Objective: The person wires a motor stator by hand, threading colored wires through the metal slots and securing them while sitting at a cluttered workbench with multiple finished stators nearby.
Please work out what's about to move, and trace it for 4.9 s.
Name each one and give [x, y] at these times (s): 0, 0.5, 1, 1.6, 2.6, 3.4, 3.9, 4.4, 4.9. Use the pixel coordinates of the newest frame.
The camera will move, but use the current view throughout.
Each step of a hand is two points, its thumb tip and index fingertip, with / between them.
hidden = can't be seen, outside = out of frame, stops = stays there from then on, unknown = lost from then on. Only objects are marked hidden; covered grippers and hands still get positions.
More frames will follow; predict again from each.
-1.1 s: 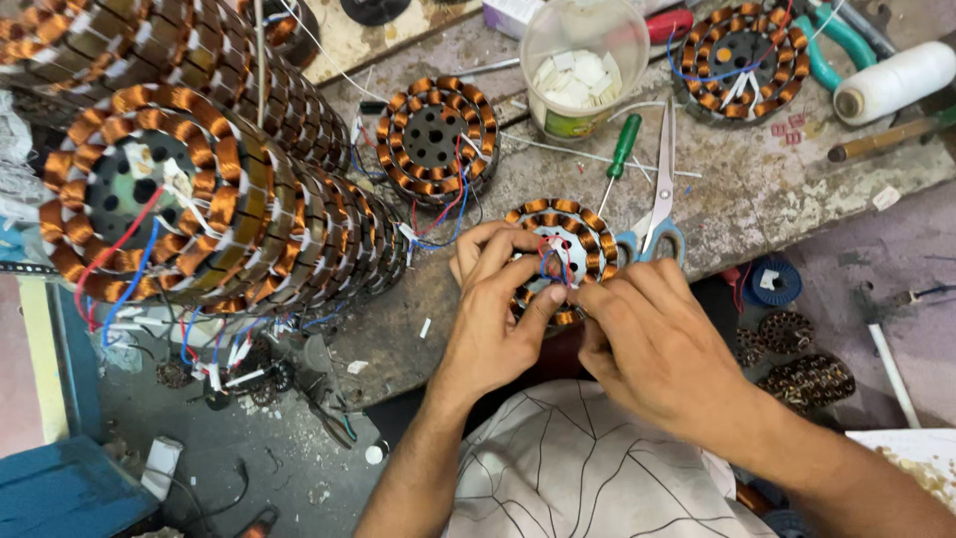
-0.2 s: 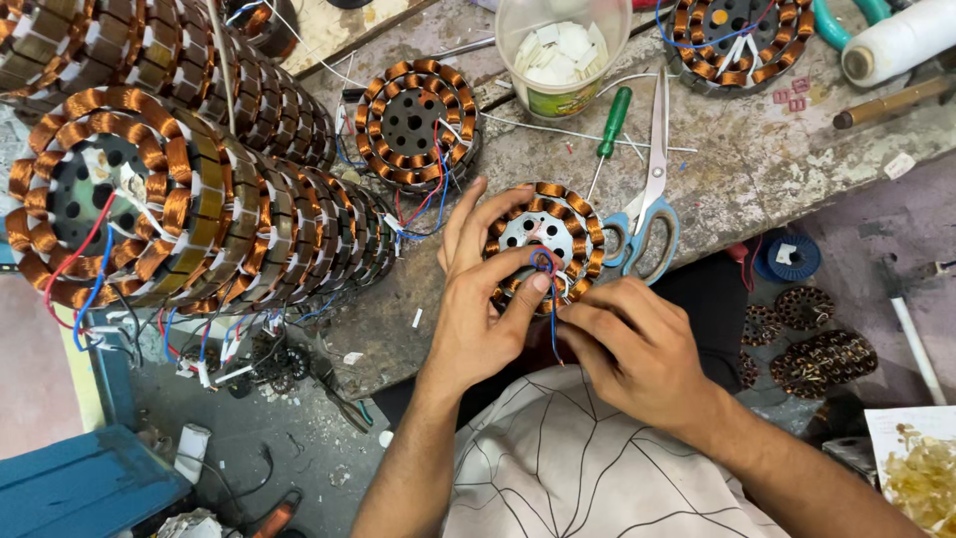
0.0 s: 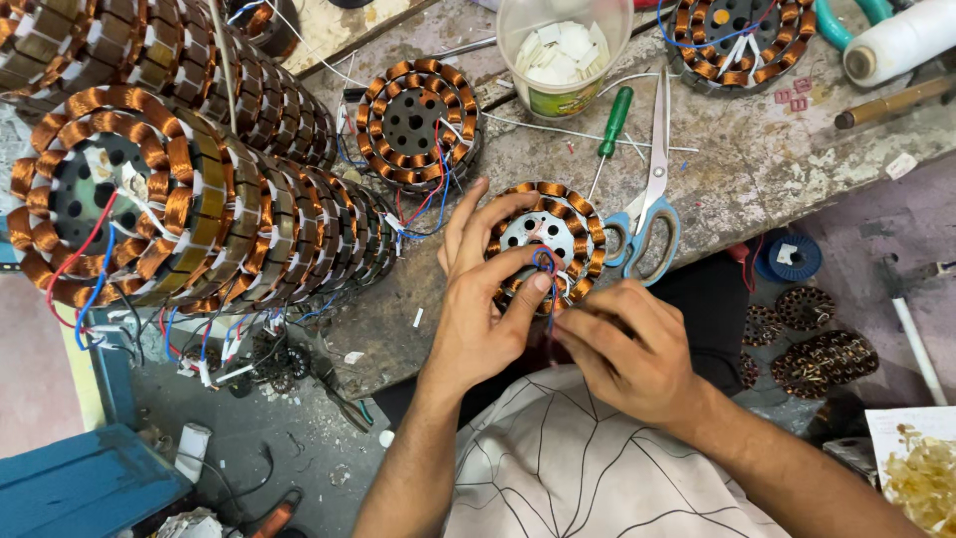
red, blue and black lead wires: [550, 287] [552, 285] [567, 295] [562, 289] [583, 307] [587, 315] [528, 241] [503, 231] [540, 229]
left hand: [545, 281]/[553, 266] [549, 283]/[555, 268] [550, 281]/[552, 270] [551, 281]/[553, 270] [550, 280]/[552, 261] [550, 276]/[553, 262] [555, 264]/[554, 233] [540, 271]/[545, 246] [542, 289]/[529, 252]
right hand: [560, 331]/[565, 314] [576, 327]/[565, 318] [623, 383]/[616, 365] [564, 313]/[577, 293] [612, 373]/[613, 331] [609, 400]/[609, 381] [550, 264]/[549, 230] [557, 315]/[561, 276] [564, 295]/[562, 270]

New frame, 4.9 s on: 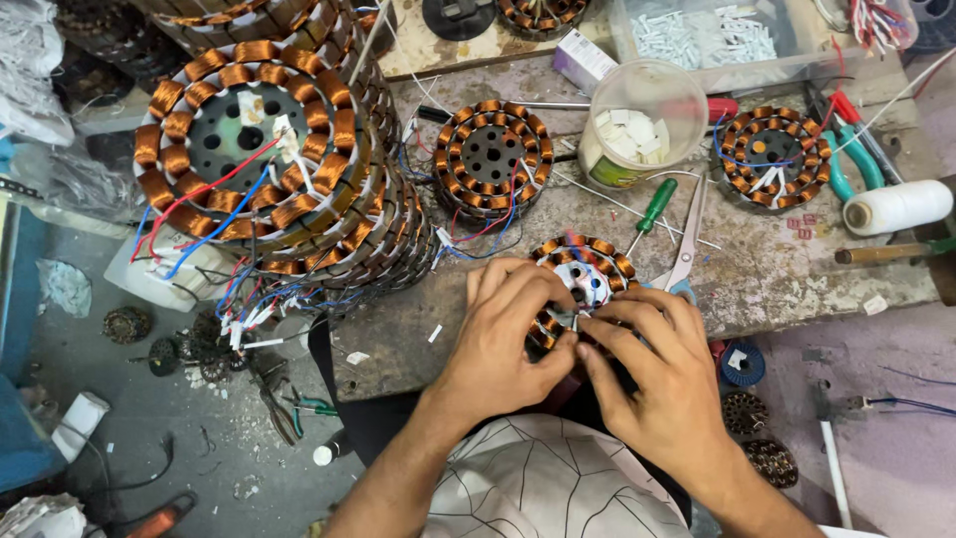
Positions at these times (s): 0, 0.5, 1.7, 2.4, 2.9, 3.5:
copper-wound stator with silver center: [578, 290] [578, 296] [585, 284] [575, 294] [550, 347] [555, 339]
red, blue and black lead wires: [580, 284] [558, 265] [558, 266] [550, 299] [551, 358] hidden
left hand: [568, 339]/[567, 303] [570, 318]/[578, 302] [570, 307]/[580, 298] [561, 319]/[569, 306] [526, 365]/[536, 325] [599, 367]/[600, 353]
right hand: [585, 349]/[591, 326] [592, 345]/[593, 322] [578, 332]/[592, 326] [582, 362]/[586, 321] [634, 357]/[638, 317] [739, 319]/[752, 317]

